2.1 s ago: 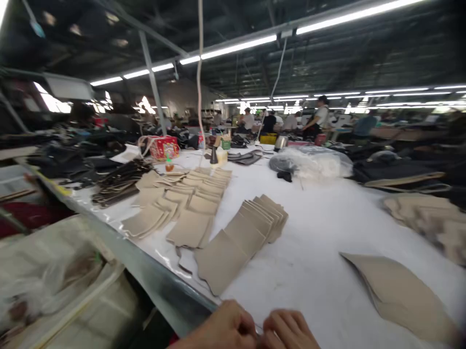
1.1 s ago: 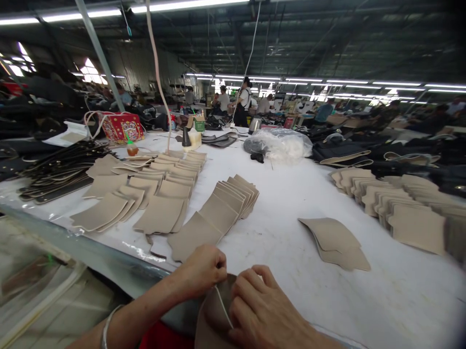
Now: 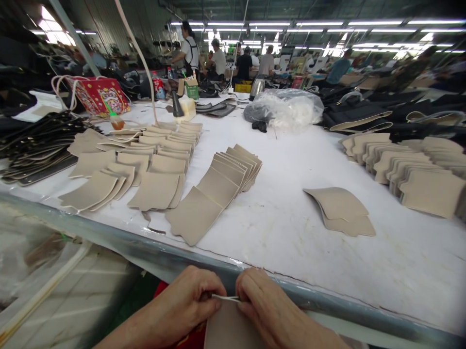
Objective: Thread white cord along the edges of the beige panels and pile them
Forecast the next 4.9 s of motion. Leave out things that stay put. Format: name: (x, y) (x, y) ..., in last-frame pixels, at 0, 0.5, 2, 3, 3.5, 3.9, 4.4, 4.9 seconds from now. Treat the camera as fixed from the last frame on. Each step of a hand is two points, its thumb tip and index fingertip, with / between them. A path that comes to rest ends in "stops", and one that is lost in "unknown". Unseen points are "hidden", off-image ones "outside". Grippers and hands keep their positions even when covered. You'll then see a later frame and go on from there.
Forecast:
beige panel: (229, 327) (231, 331) (252, 328) (252, 320) (281, 274) (321, 238) (356, 207) (356, 207)
beige panel: (192, 215) (192, 215) (192, 215) (192, 215) (192, 215) (202, 209) (204, 219) (239, 267)
left hand: (211, 305)/(224, 315) (228, 308)/(235, 318) (249, 302)/(250, 315) (240, 304)/(234, 318) unknown
right hand: (250, 302)/(243, 310) (250, 304)/(247, 310) (260, 309)/(266, 311) (254, 306)/(268, 324) (290, 275)/(301, 281) unknown

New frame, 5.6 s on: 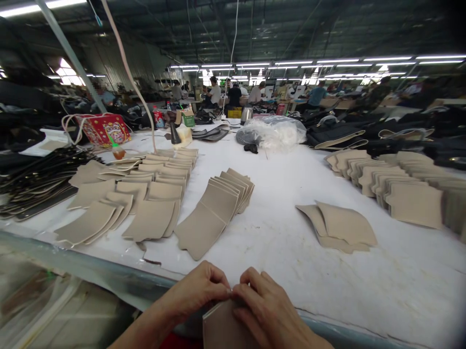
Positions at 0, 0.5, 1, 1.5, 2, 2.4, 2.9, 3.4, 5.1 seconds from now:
beige panel: (226, 327) (229, 339) (220, 329) outside outside outside outside outside hidden
left hand: (231, 296)/(227, 303) (230, 306)/(223, 314) (224, 290)/(224, 297) outside outside outside outside outside unknown
right hand: (244, 309)/(234, 303) (237, 313)/(239, 316) (231, 345)/(247, 340) outside outside outside outside outside unknown

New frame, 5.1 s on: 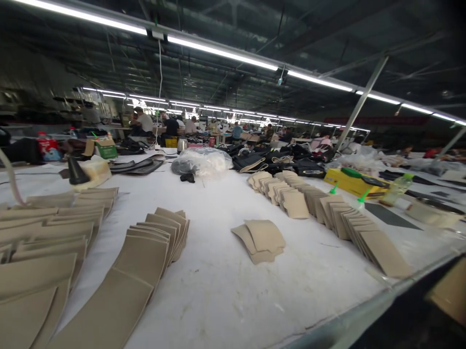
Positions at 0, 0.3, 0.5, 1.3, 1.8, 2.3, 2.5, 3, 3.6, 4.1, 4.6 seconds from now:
beige panel: (106, 312) (106, 312) (116, 308) outside outside outside outside outside outside outside outside

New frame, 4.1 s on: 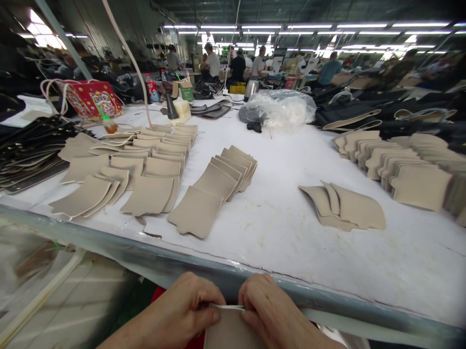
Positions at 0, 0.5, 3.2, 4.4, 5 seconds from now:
beige panel: (230, 330) (238, 334) (434, 209) (363, 201) (363, 201)
beige panel: (195, 212) (195, 212) (207, 214) (228, 287) (222, 296)
left hand: (210, 320)/(221, 334) (239, 314)/(237, 333) (198, 218)/(188, 199) (226, 264)/(225, 271) (222, 270)/(223, 277)
right hand: (255, 312)/(247, 320) (253, 318)/(255, 324) (420, 184)/(436, 193) (245, 275)/(238, 271) (231, 276)/(236, 279)

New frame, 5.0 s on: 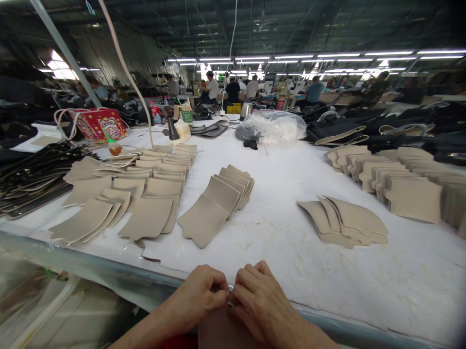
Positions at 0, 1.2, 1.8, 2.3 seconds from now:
beige panel: (222, 328) outside outside outside
left hand: (222, 297)/(223, 306) (225, 337)/outside (243, 337)/outside (242, 335)/outside
right hand: (232, 304)/(237, 308) (252, 334)/(251, 345) (258, 345)/(253, 340) (263, 338)/outside

